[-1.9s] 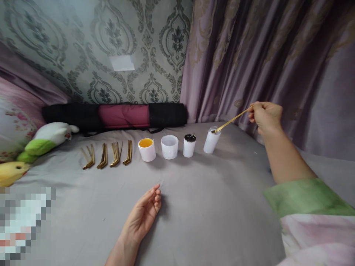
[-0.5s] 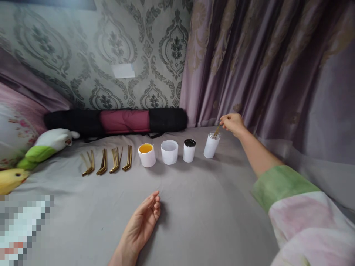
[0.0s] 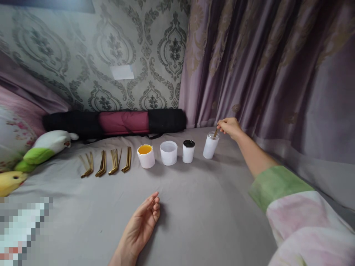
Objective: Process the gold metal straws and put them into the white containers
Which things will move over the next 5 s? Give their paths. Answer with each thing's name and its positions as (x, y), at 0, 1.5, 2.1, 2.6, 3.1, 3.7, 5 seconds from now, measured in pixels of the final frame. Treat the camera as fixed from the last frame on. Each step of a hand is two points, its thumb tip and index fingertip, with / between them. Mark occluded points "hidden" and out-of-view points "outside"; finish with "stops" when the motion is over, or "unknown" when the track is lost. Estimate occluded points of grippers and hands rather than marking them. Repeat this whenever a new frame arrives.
left hand: (154, 201)/(156, 194) (154, 201)/(156, 193) (154, 201)/(157, 193) (153, 199)/(156, 194) (152, 198)/(155, 193) (153, 197)/(156, 193) (126, 166)/(127, 165)
right hand: (218, 123)/(217, 125) (217, 128)/(216, 130) (219, 124)/(218, 130) (226, 123)/(224, 129) (206, 143)/(205, 147) (175, 169)/(174, 175) (175, 173)/(173, 179)

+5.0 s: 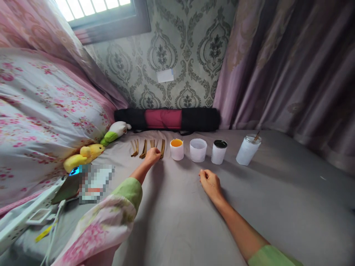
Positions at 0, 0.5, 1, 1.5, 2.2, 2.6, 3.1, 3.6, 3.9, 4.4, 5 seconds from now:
gold metal straw: hidden hidden hidden hidden hidden (162, 147) (163, 148) (163, 149) (163, 151) (164, 157) (166, 160)
left hand: (161, 154)/(161, 154) (161, 155)/(161, 155) (161, 156)/(162, 156) (160, 156)/(162, 156) (162, 154)/(162, 154) (163, 153)/(163, 153) (164, 154)/(163, 152) (167, 159)/(165, 156) (167, 162)/(168, 159) (169, 167)/(170, 164) (172, 173)/(172, 167)

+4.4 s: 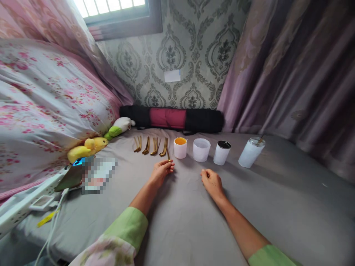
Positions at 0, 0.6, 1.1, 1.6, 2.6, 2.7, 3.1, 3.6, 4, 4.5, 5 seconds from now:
gold metal straw: (168, 154) (169, 157) (176, 152) (185, 151) (198, 168) (198, 168) (200, 168) (200, 169) (201, 169) stops
left hand: (172, 164)/(173, 162) (175, 170)/(175, 164) (178, 171)/(180, 167) (179, 175)/(184, 169) (182, 180)/(189, 176) (182, 181)/(189, 176) (181, 182)/(189, 178) (182, 181)/(188, 178) (181, 180)/(186, 177) (180, 176)/(183, 176) (184, 177)/(186, 178)
right hand: (204, 171)/(201, 176) (202, 171)/(200, 176) (202, 171)/(200, 176) (201, 170)/(200, 173) (198, 173)/(195, 170) (197, 174)/(194, 170) (196, 174)/(194, 170) (196, 173)/(194, 171) (196, 172)/(194, 172) (199, 170)/(196, 171) (200, 170)/(197, 171)

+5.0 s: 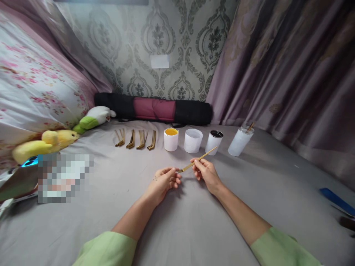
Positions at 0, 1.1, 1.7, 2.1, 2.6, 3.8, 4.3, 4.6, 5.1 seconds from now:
gold metal straw: (199, 159) (198, 160) (198, 162) (197, 163) (198, 163) (200, 166) (226, 158) (250, 145) (277, 127)
left hand: (178, 169)/(180, 170) (181, 176)/(183, 174) (179, 176)/(181, 174) (179, 176)/(180, 174) (179, 176)/(179, 174) (180, 178)/(181, 176) (177, 175)/(179, 172) stops
right hand: (195, 160)/(192, 162) (194, 161)/(191, 163) (203, 156)/(198, 160) (210, 154)/(206, 156) (214, 153)/(210, 154) (219, 153)/(216, 155) (251, 145)/(248, 147) (281, 134)/(276, 135) (317, 113)/(310, 114)

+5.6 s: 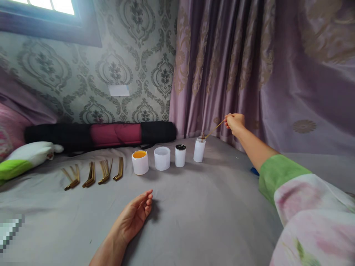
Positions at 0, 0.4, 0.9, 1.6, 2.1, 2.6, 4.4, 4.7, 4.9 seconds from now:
gold metal straw: (215, 129) (214, 127) (209, 131) (205, 135) (203, 137) (202, 138) hidden hidden hidden
right hand: (228, 115)/(224, 118) (225, 114)/(222, 117) (217, 119)/(215, 122) (207, 128)/(207, 130) (205, 132)/(205, 134) (203, 135)/(203, 136) (210, 139)/(208, 140) (194, 154)/(193, 155) (180, 164)/(179, 167)

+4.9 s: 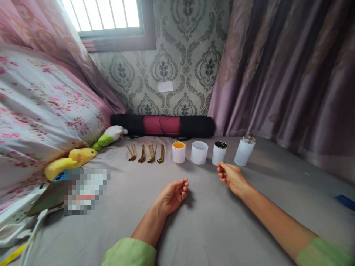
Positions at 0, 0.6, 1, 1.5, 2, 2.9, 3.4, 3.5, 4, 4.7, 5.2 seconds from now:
left hand: (185, 181)/(186, 180) (186, 181)/(187, 180) (183, 176)/(183, 175) (167, 165)/(167, 164) (161, 160)/(162, 160) stops
right hand: (220, 164)/(218, 167) (201, 170)/(200, 176) stops

